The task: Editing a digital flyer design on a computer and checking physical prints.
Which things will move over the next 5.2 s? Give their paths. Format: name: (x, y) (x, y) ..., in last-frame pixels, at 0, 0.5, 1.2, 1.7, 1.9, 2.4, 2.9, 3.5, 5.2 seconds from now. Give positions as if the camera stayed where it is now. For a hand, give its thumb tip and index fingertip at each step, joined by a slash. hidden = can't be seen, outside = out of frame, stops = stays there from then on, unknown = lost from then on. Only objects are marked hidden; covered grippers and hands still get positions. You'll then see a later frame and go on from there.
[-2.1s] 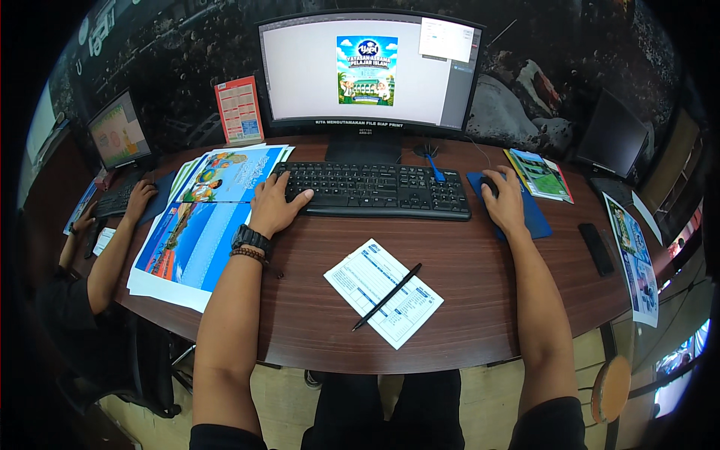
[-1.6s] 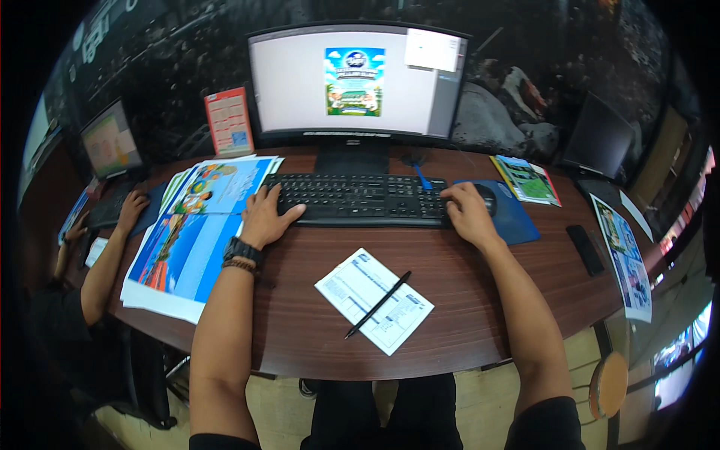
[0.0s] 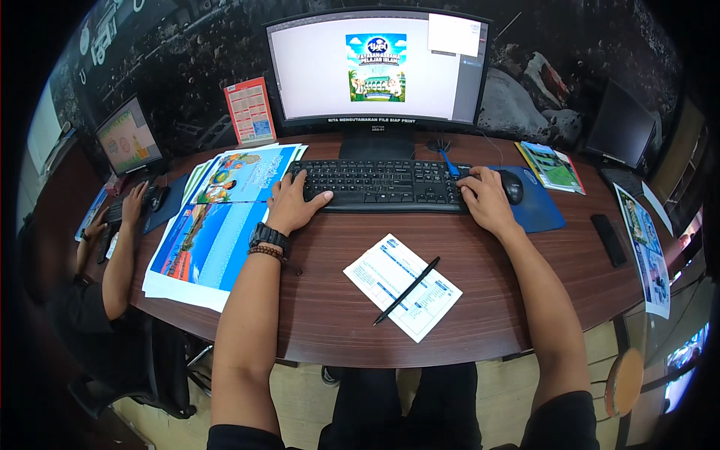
black computer mouse: (510, 187) (510, 187) (510, 187) (510, 187) (510, 187) (504, 182) (507, 182) (504, 179) (494, 186)
right hand: (465, 190)/(463, 185) (463, 192)/(463, 187) (473, 188)/(468, 182) (471, 195)/(467, 185) (468, 195)/(465, 187) (492, 179)/(494, 169) (501, 186)/(505, 171) (495, 184)/(494, 170) unknown

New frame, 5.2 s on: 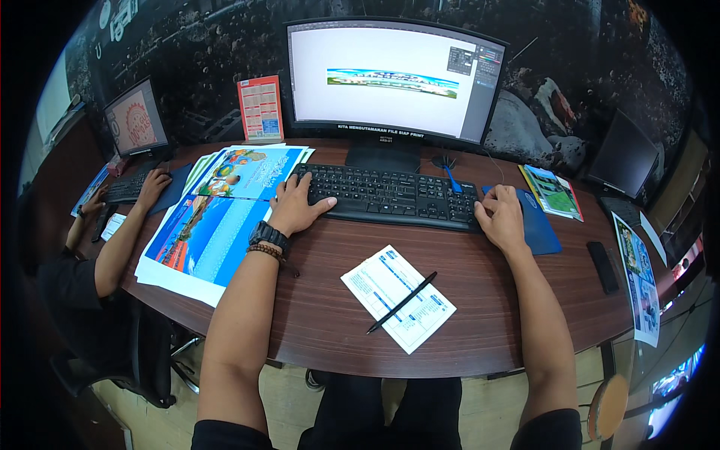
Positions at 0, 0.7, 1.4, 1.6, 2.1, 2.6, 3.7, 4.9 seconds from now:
black computer mouse: (497, 206) (497, 206) (497, 206) (497, 206) (507, 202) (506, 203) (515, 207) (515, 207)

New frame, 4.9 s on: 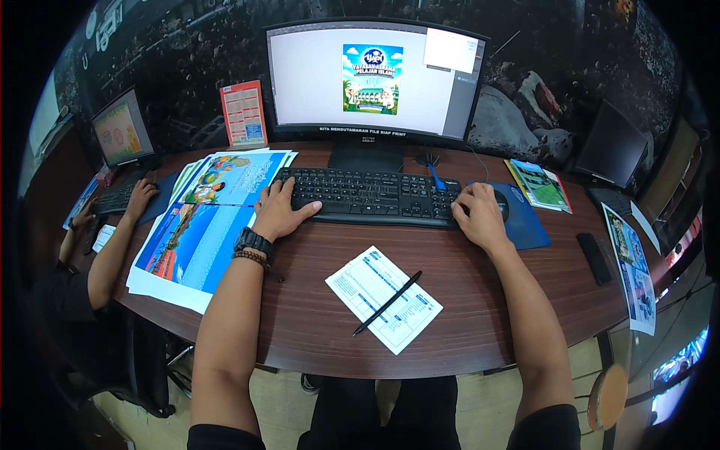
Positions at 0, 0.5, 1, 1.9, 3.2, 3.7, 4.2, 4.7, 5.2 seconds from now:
right hand: (456, 207)/(459, 205) (457, 206)/(459, 204) (458, 208)/(453, 203) (461, 203)/(465, 202) (462, 200)/(468, 201) (463, 201)/(469, 203) (464, 202)/(469, 203) (464, 201)/(470, 202) (456, 198)/(464, 189)

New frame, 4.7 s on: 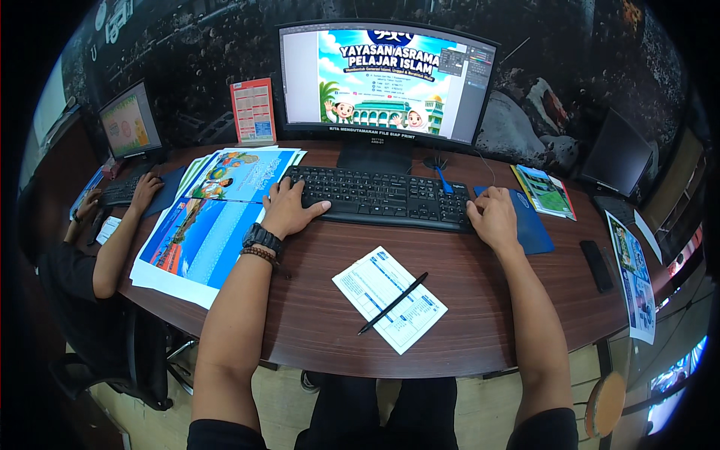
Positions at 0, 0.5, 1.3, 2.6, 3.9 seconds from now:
left hand: (325, 207)/(299, 182) (316, 199)/(294, 195) (316, 199)/(294, 198) (315, 200)/(294, 196) (301, 197)/(306, 186)
right hand: (471, 205)/(476, 206) (462, 202)/(471, 193) (490, 200)/(496, 190) (489, 206)/(491, 193) (389, 187)/(390, 179)

